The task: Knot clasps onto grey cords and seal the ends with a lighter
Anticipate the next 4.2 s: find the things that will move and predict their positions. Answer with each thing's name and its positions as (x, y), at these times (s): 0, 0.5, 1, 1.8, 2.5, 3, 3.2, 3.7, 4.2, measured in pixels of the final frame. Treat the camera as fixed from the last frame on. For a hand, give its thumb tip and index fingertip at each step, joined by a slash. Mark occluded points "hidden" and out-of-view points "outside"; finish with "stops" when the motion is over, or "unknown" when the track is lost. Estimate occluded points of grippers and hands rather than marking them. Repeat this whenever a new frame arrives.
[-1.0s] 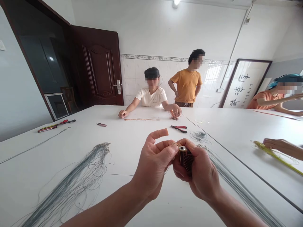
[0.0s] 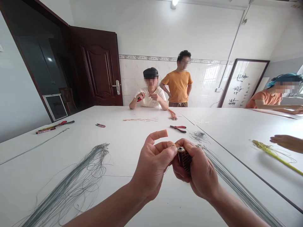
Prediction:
red and gold lighter: (184, 160) (184, 160) (208, 147) (217, 143) (206, 151) (205, 150) (206, 150) (205, 152) (201, 153)
single grey cord with clasp: (175, 144) (175, 144) (172, 141) (177, 146) (178, 150) (178, 151) (179, 152) (182, 153) (179, 149)
left hand: (175, 146)/(165, 135) (176, 146)/(166, 135) (172, 142)/(161, 131) (176, 148)/(165, 134) (178, 150)/(168, 136) (182, 149)/(168, 136) (181, 152)/(167, 136) (182, 154)/(173, 136) (180, 150)/(172, 134)
right hand: (182, 146)/(179, 158) (181, 146)/(178, 158) (182, 145)/(190, 133) (193, 142)/(194, 139) (183, 155)/(184, 145) (182, 152)/(185, 142) (182, 151)/(185, 142) (185, 153)/(190, 139) (184, 153)/(185, 137)

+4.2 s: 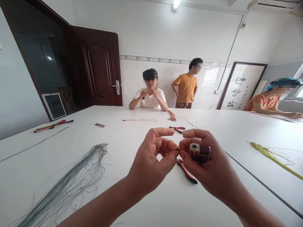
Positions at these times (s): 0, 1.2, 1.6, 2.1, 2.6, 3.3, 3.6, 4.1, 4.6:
red and gold lighter: (200, 153) (174, 188) stops
single grey cord with clasp: (178, 149) (172, 143) (174, 148) (177, 148) (177, 151) (179, 151) (180, 156) (177, 152) (176, 150)
left hand: (179, 150)/(172, 134) (170, 144)/(160, 128) (173, 150)/(166, 133) (176, 150)/(167, 134) (178, 153)/(171, 135) (179, 153)/(172, 135) (181, 156)/(174, 139) (181, 154)/(173, 138) (177, 150)/(168, 132)
right hand: (183, 153)/(185, 138) (170, 157)/(167, 157) (175, 151)/(180, 145) (178, 147)/(183, 144) (178, 151)/(183, 143) (182, 149)/(184, 141) (184, 156)/(187, 143) (184, 156)/(180, 152) (184, 155)/(185, 147)

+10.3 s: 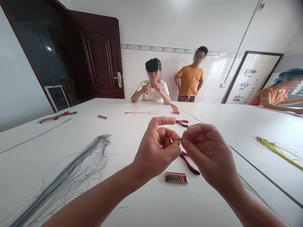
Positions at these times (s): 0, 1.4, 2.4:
single grey cord with clasp: (180, 140) (180, 141) (152, 118)
left hand: (179, 142)/(174, 124) (182, 142)/(172, 122) (130, 94)/(129, 86)
right hand: (184, 141)/(189, 137) (185, 144)/(189, 139) (164, 137)/(169, 135)

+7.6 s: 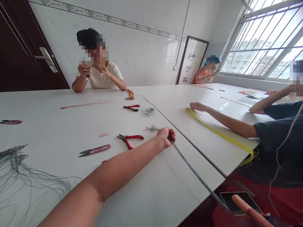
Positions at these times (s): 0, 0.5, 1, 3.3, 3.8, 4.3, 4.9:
straight bundle of grey cords: (189, 166) (198, 150) (197, 147) (194, 125) (193, 127) (197, 127) (199, 134)
left hand: (171, 125)/(174, 127) (183, 105)/(185, 108) (186, 105)/(186, 107) unknown

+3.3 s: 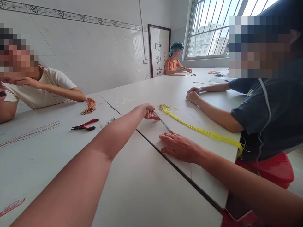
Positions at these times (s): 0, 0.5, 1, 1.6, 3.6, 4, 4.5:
straight bundle of grey cords: (169, 131) (171, 131) (174, 132) (178, 137) hidden hidden hidden
right hand: (161, 150)/(159, 141) (166, 149)/(163, 142) (166, 149)/(162, 143) (184, 151)/(176, 142) outside unknown

